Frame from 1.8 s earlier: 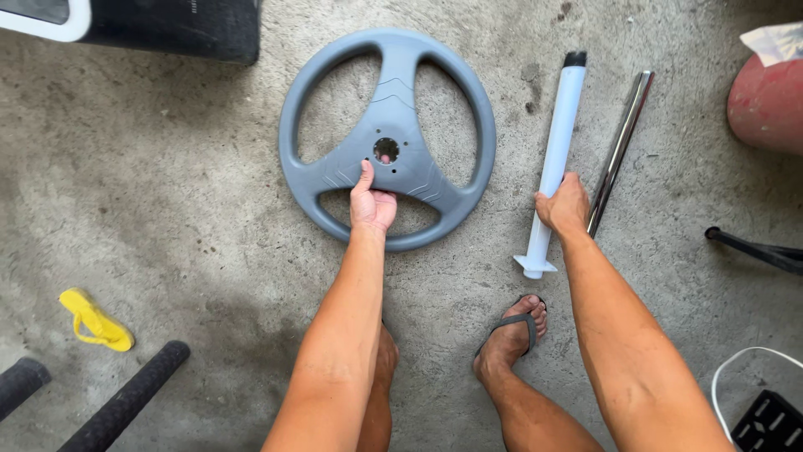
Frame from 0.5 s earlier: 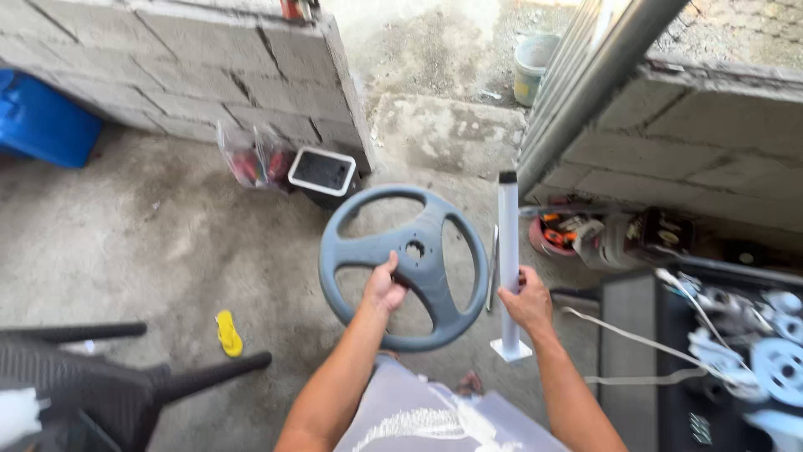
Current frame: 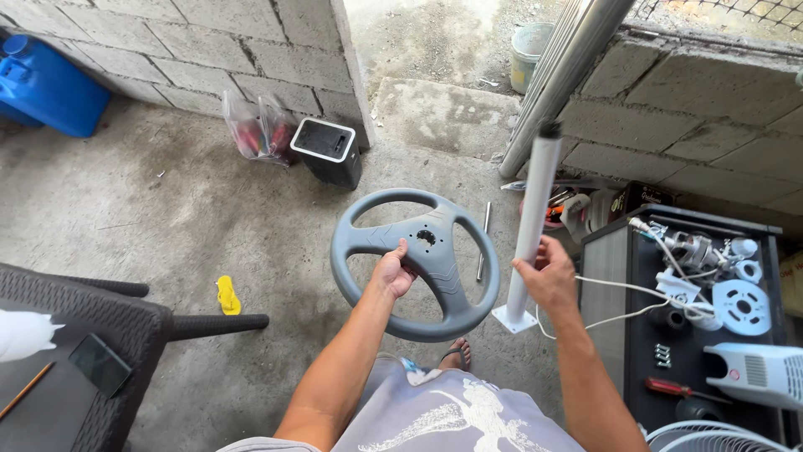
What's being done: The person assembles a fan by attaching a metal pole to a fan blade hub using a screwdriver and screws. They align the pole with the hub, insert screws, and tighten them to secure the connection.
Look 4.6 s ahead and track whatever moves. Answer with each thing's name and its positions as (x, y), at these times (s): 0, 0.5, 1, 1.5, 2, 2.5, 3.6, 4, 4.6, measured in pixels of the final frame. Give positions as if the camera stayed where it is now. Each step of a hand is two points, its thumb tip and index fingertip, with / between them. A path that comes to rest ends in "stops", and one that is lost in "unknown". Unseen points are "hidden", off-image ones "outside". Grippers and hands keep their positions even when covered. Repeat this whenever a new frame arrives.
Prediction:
gray round three-spoke fan base: (420, 251) (414, 263) (418, 261) (421, 260) (428, 261) (434, 260) (435, 266) (426, 262) (400, 215)
white pole with square flange and black collar: (531, 227) (511, 175) (489, 147) (495, 124) (465, 143) (456, 152) (501, 159) (513, 177) (536, 317)
left hand: (403, 238)/(415, 239) (395, 255)/(408, 254) (395, 252)/(407, 252) (399, 256)/(409, 253) (402, 256)/(414, 254) (409, 256)/(421, 254) (432, 259)/(430, 252) (431, 256)/(422, 251) (430, 255)/(422, 252)
right hand: (515, 261)/(533, 237) (475, 236)/(493, 204) (454, 216)/(472, 181) (466, 174)/(488, 131) (443, 204)/(457, 163) (435, 224)/(448, 180) (458, 230)/(473, 199) (457, 242)/(476, 217) (468, 223)/(459, 229)

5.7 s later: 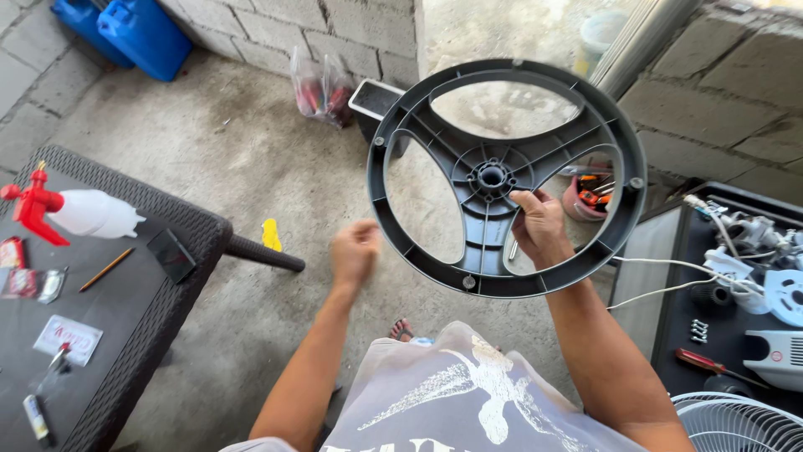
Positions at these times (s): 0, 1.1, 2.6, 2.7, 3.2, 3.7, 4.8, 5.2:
gray round three-spoke fan base: (499, 178) (503, 213) (521, 223) (522, 224) (522, 224) (533, 225) (523, 213) (524, 214)
small silver screw: (699, 339) (699, 339) hidden hidden hidden hidden (517, 199) (518, 203)
left hand: (375, 227)/(378, 219) (470, 208)/(475, 223) (495, 213)/(501, 223) (496, 213)/(504, 224) (504, 228)/(505, 229) (501, 222)/(509, 230) (497, 215)/(503, 217) (502, 217)/(507, 220)
right hand: (514, 193)/(517, 187) (522, 239)/(520, 222) (664, 290)/(688, 294) (660, 290)/(687, 295) (670, 310)/(673, 306) (742, 277)/(738, 270) (511, 215)/(506, 212) (514, 222)/(511, 211)

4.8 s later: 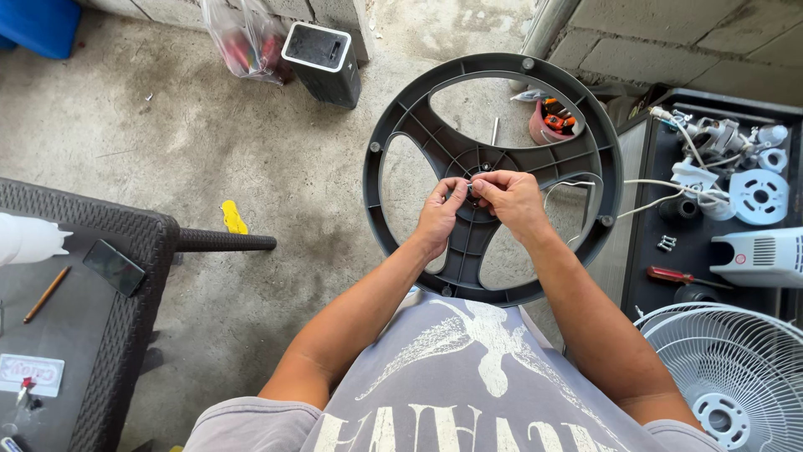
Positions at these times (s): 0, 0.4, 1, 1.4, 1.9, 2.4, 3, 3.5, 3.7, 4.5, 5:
left hand: (462, 184)/(468, 185) (468, 185)/(474, 188) (469, 183)/(476, 187) (471, 183)/(477, 188) (470, 182)/(479, 188) (468, 180)/(478, 187) (472, 178)/(481, 185) stops
right hand: (476, 183)/(471, 180) (479, 192)/(476, 180) (481, 191)/(482, 178) (481, 187)/(479, 184) (482, 188)/(481, 184) (486, 201)/(488, 191) (475, 204)/(480, 200) (478, 207)/(486, 198) (479, 205)/(481, 199) (477, 205)/(487, 200) (481, 202)/(481, 198)

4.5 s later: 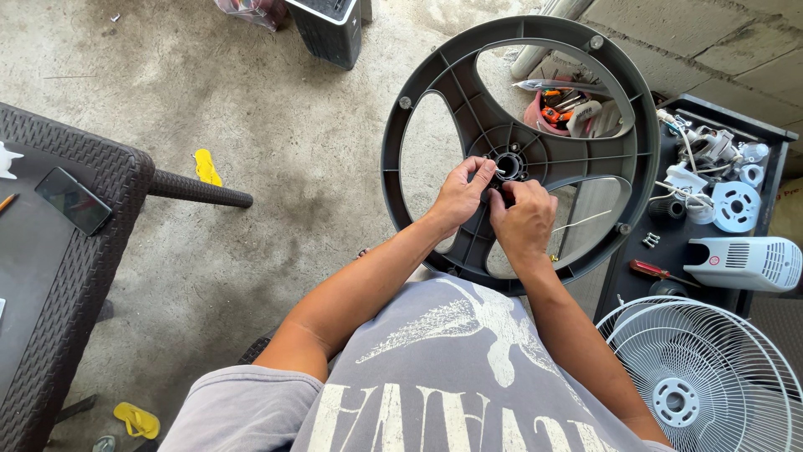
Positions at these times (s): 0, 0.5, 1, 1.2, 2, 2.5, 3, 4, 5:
left hand: (490, 165)/(497, 172) (495, 165)/(500, 173) (489, 165)/(497, 173) (490, 165)/(496, 173) (494, 166)/(500, 175) (490, 168)/(498, 175) (487, 168)/(495, 176) (477, 196)/(486, 179) (494, 197)/(496, 174)
right hand: (492, 192)/(503, 189) (497, 190)/(497, 185) (517, 187)/(535, 171) (506, 189)/(529, 163) (497, 189)/(527, 165) (502, 191)/(524, 167) (495, 177)/(496, 169) (635, 242)/(635, 236) (515, 196)/(503, 189)

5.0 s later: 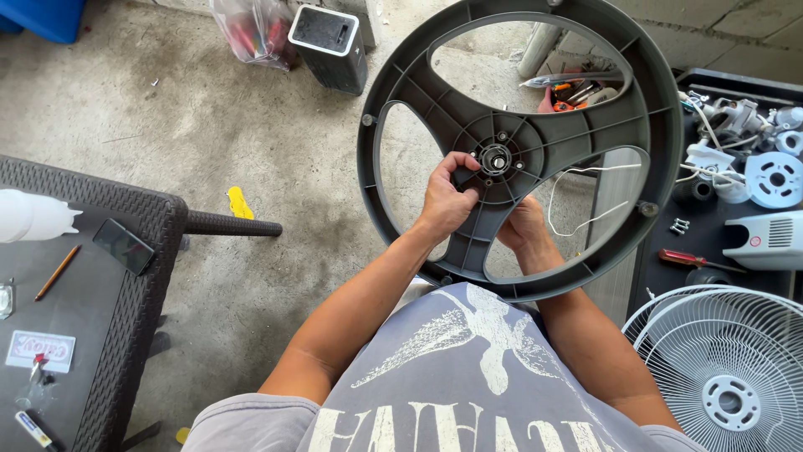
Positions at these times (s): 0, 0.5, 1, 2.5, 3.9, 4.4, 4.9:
gray round three-spoke fan base: (506, 153) (505, 151) (505, 148) (442, 133) (465, 127) (442, 125) (472, 134)
white pole with square flange and black collar: hidden hidden hidden (586, 139) (567, 145) (579, 125) hidden
left hand: (479, 190)/(477, 167) (488, 182)/(475, 173) (487, 178)/(475, 172) (460, 168)/(454, 161) (461, 163)/(447, 158) (449, 161)/(435, 157) (457, 169)/(440, 164)
right hand: (503, 187)/(490, 181) (501, 178)/(485, 178) (497, 177)/(480, 176) (479, 169)/(472, 164) (477, 156)/(479, 169) (466, 158)/(460, 169) (473, 171)/(474, 166)

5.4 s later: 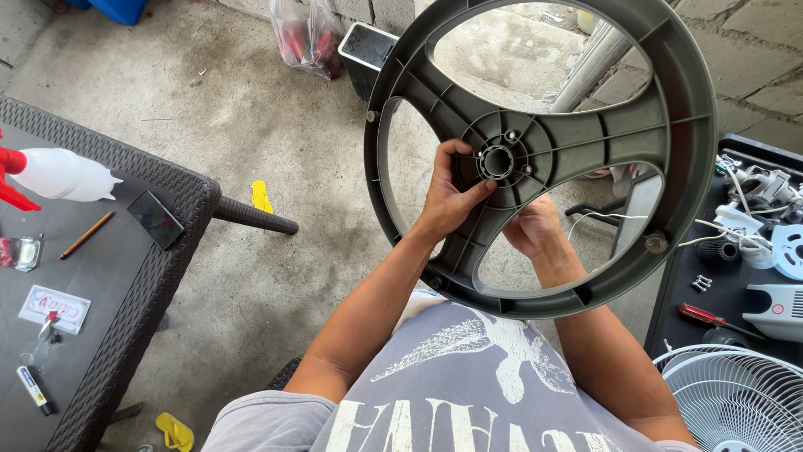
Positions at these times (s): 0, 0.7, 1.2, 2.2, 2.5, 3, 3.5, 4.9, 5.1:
left hand: (494, 184)/(469, 150) (491, 187)/(466, 144) (489, 184)/(465, 143) (492, 185)/(466, 145) (491, 185)/(466, 144) (492, 188)/(467, 145) (489, 188)/(466, 144) (478, 187)/(461, 143) (482, 187)/(464, 144)
right hand: (505, 190)/(502, 177) (505, 192)/(495, 186) (502, 190)/(495, 183) (500, 190)/(490, 185) (498, 185)/(489, 182) (499, 191)/(485, 184) stops

